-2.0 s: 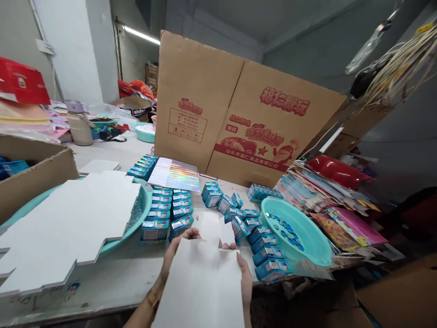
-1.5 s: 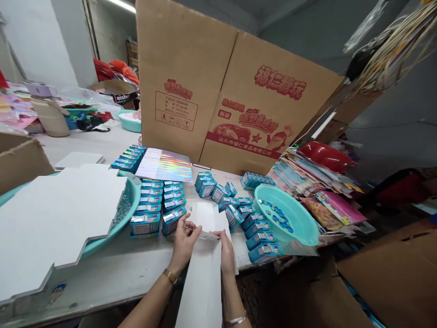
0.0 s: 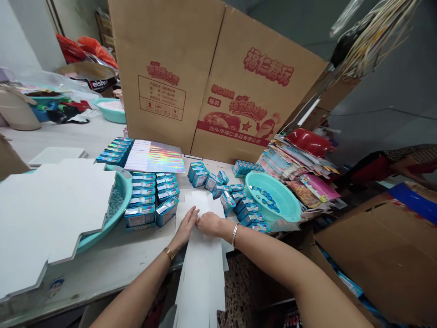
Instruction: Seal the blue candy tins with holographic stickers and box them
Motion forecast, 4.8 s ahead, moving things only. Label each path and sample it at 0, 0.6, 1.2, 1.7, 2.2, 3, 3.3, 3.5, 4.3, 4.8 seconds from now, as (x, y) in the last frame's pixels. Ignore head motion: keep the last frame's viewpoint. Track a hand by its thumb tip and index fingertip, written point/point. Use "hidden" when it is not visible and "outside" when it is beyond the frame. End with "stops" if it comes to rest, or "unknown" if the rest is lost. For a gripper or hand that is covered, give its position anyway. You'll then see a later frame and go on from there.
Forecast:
white and teal card tray: (203, 273) (174, 247) (180, 255) (195, 255) (196, 265) (193, 269) (181, 258) (184, 246) (175, 254) (153, 172)
white and teal card tray: (203, 204) (203, 204) (203, 204) (203, 204) (203, 204) (203, 204) (203, 204) (203, 204) (203, 204) (201, 238)
left hand: (196, 211)/(199, 206) (174, 237)/(184, 223) (166, 240)/(172, 243) (180, 259)/(168, 222) (194, 215)/(190, 207) (193, 216)/(195, 213) (177, 244)/(187, 230) (184, 242)/(193, 225) (160, 244)/(166, 246) (140, 176)/(133, 170)
right hand: (196, 228)/(197, 223) (195, 226)/(195, 221) (187, 239)/(182, 239) (207, 253)/(204, 219) (204, 216)/(203, 227) unknown

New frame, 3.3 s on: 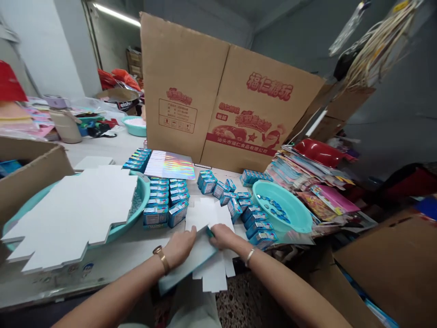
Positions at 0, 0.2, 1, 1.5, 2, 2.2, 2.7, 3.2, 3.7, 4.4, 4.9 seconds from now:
white and teal card tray: (190, 260) (193, 249) (184, 255) (168, 177) (161, 171) stops
white and teal card tray: (213, 255) (213, 255) (213, 255) (210, 240) (216, 250) (212, 256) (194, 253) (203, 258) (203, 266) (190, 248) (185, 252)
left hand: (187, 243)/(196, 232) (193, 241)/(201, 227) (172, 242)/(177, 245) (159, 178)/(154, 173) (183, 233)/(174, 221) (192, 225)/(195, 221) (176, 230)/(189, 221) (199, 218)/(197, 213) (201, 217)/(202, 214) (186, 238)/(195, 226) (169, 238)/(174, 242)
right hand: (209, 237)/(214, 236) (208, 226)/(206, 222) unknown

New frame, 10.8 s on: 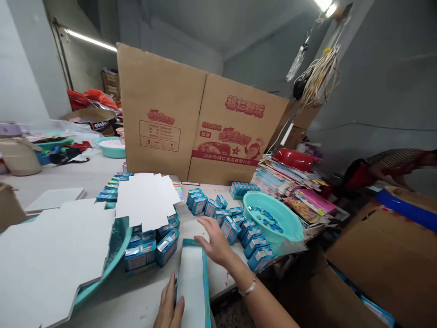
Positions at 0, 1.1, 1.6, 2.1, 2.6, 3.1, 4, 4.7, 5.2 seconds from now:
white and teal card tray: hidden (197, 274) (197, 274) (197, 274) (197, 274) (198, 281) (199, 295) (196, 277) (202, 272)
bunch of blue candy tins: (222, 215) (223, 212) (225, 215) (227, 221) (228, 213) (204, 275) (201, 271) (201, 273) (201, 265)
right hand: (198, 234)/(198, 218) (219, 206)/(225, 193) (220, 206)/(214, 203) (216, 205)/(217, 209) (216, 193)/(217, 201) (201, 232)/(201, 244) (192, 232)/(197, 241) (195, 231)/(196, 238) (207, 207)/(198, 198)

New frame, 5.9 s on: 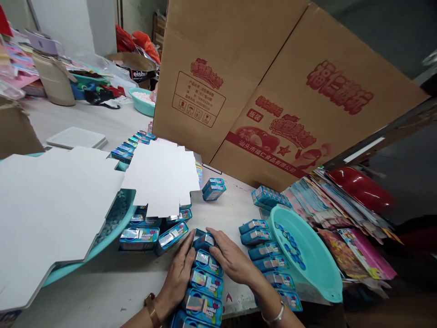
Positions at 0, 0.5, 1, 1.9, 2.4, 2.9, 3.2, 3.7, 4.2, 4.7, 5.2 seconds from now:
white and teal card tray: (201, 284) (203, 280) (204, 285) (199, 284) (193, 256) (203, 236) (211, 221) (206, 232) stops
white and teal card tray: (161, 176) (161, 176) (161, 176) (161, 176) (161, 176) (161, 176) (161, 176) (162, 176) (182, 176) (134, 198) (82, 185)
spare white card blanks: (161, 178) (161, 178) (161, 178) (161, 178) (161, 178) (161, 178) (161, 178) (161, 178) (185, 177) (150, 192) (10, 178)
bunch of blue candy tins: (203, 296) (203, 296) (203, 296) (203, 296) (203, 296) (210, 247) (213, 225) (206, 229) stops
blue candy tin: (203, 241) (213, 266) (213, 266) (213, 266) (213, 266) (210, 220) (209, 204) hidden hidden hidden (206, 199)
blue candy tin: (215, 190) (214, 191) (213, 233) (231, 243) (231, 243) (213, 199) (209, 188) hidden hidden hidden (207, 184)
blue candy tin: (213, 183) (213, 183) (213, 183) (213, 183) (211, 197) (229, 213) (235, 218) (228, 228) stops
left hand: (194, 248)/(194, 232) (194, 244)/(200, 235) (197, 245)/(200, 237) outside/(180, 278) unknown
right hand: (211, 251)/(206, 230) (216, 198)/(214, 184) (219, 235)/(216, 218) (246, 290)/(226, 259) (213, 206)/(220, 189) (234, 225)/(228, 211) (241, 225)/(235, 215) (190, 181)/(197, 180) (210, 176)/(216, 169) (184, 200)/(194, 182) (148, 207)/(158, 199)

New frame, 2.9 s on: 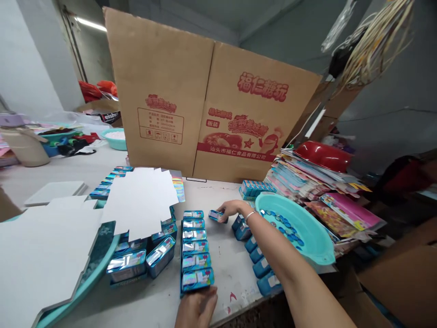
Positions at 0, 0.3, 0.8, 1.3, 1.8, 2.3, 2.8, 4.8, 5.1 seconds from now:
white and teal card tray: (191, 244) (191, 227) (183, 236) stops
white and teal card tray: (140, 201) (140, 201) (140, 202) (156, 195) (107, 226) (57, 229) outside hidden outside
spare white card blanks: (140, 203) (140, 203) (142, 203) (162, 195) (130, 218) outside (10, 268) stops
bunch of blue candy tins: (192, 250) (191, 230) (185, 234) stops
blue candy tin: (192, 227) (191, 213) hidden hidden hidden (189, 209) stops
blue candy tin: (193, 207) (191, 199) hidden hidden hidden (189, 196) stops
blue candy tin: (218, 216) (224, 218) (220, 230) stops
right hand: (221, 225)/(216, 214) (227, 223)/(223, 215) (166, 197)/(176, 195) (181, 187)/(187, 180) (149, 213)/(161, 197) (116, 229)/(126, 220) outside unknown

